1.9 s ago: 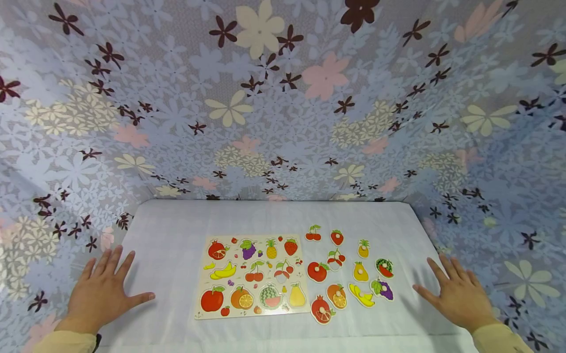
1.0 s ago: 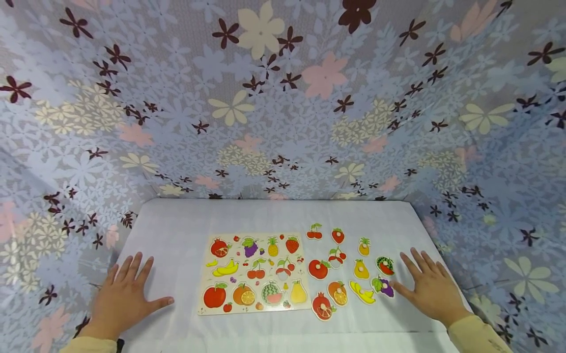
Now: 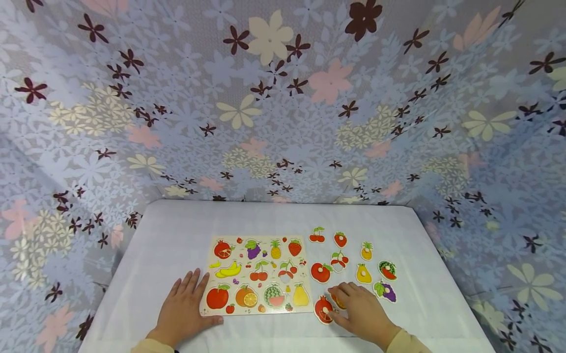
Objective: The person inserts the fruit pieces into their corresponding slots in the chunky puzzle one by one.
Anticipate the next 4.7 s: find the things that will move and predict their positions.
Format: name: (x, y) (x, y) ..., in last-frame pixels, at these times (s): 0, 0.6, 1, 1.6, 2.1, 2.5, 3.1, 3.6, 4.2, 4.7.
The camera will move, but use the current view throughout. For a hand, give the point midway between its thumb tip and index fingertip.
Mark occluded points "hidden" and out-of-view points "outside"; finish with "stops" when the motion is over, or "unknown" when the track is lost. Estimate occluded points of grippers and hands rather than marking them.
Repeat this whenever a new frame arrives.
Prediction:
red pomegranate puzzle piece: (325, 310) (325, 310) (324, 310) (326, 300) (308, 279) (282, 259) (240, 246) (225, 247) (222, 249) (221, 248)
right hand: (335, 302) (335, 311) (331, 310) (332, 299) (316, 279) (290, 260) (250, 247) (238, 246) (233, 246) (230, 244)

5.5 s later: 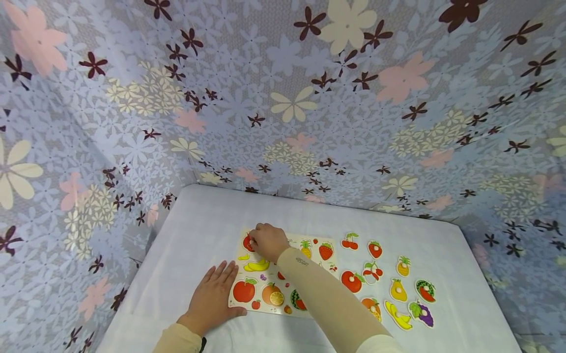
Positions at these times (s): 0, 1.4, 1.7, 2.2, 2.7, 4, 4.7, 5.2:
red apple puzzle piece: (352, 281) (352, 281) (352, 282) (352, 281) (353, 281) (266, 278) (246, 290) (243, 291)
right hand: (259, 241) (360, 279) (358, 281) (357, 280) (358, 279) (275, 276) (255, 284) (250, 287)

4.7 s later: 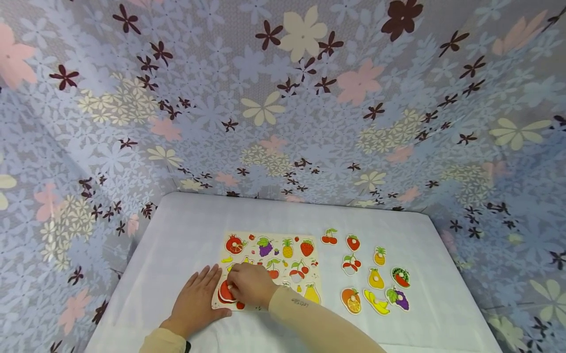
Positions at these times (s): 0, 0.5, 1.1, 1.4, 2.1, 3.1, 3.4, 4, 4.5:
right hand: (238, 284) (234, 287) (233, 287) (233, 286) (234, 288) (234, 288) (239, 287) (278, 279) (328, 278)

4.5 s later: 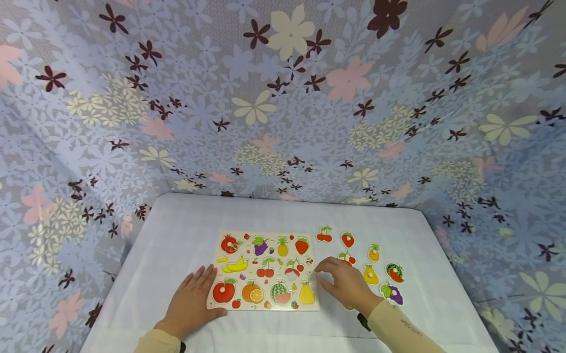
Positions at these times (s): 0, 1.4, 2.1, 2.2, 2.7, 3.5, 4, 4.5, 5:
orange fruit puzzle piece: hidden (347, 297) (340, 293) (337, 291) (318, 285) (281, 282) (262, 286) (250, 291) (251, 292)
right hand: (323, 276) (353, 298) (347, 293) (344, 292) (326, 286) (290, 280) (272, 284) (261, 288) (259, 288)

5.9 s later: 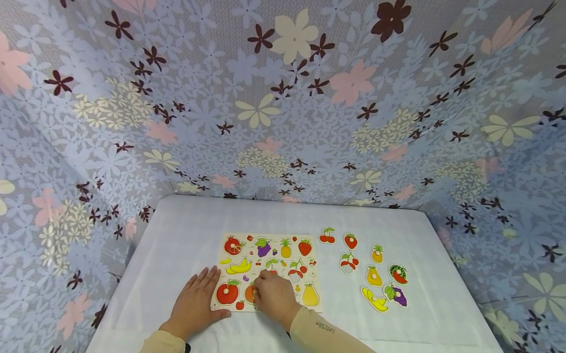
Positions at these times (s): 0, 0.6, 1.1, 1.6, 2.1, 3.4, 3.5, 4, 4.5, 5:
yellow banana puzzle piece: (375, 300) (375, 300) (375, 300) (375, 300) (374, 297) (321, 275) (311, 272) (260, 266) (238, 267) (237, 267)
right hand: (263, 289) (276, 291) (333, 300) (380, 298) (380, 301) (327, 275) (318, 272) (270, 267) (248, 264) (246, 263)

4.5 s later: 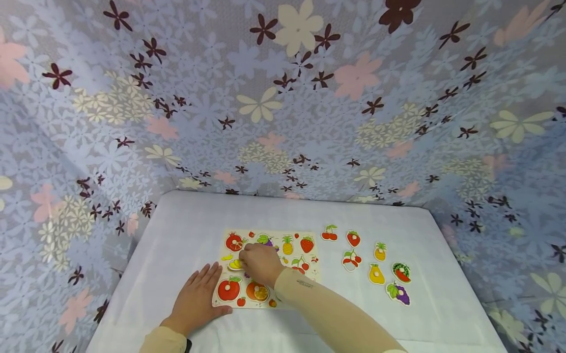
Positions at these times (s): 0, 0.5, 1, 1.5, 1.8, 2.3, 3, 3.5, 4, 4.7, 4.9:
right hand: (249, 261) (248, 260) (246, 260) (246, 260) (246, 261) (246, 261) (286, 263) (345, 260) (359, 259) (356, 259) (353, 259)

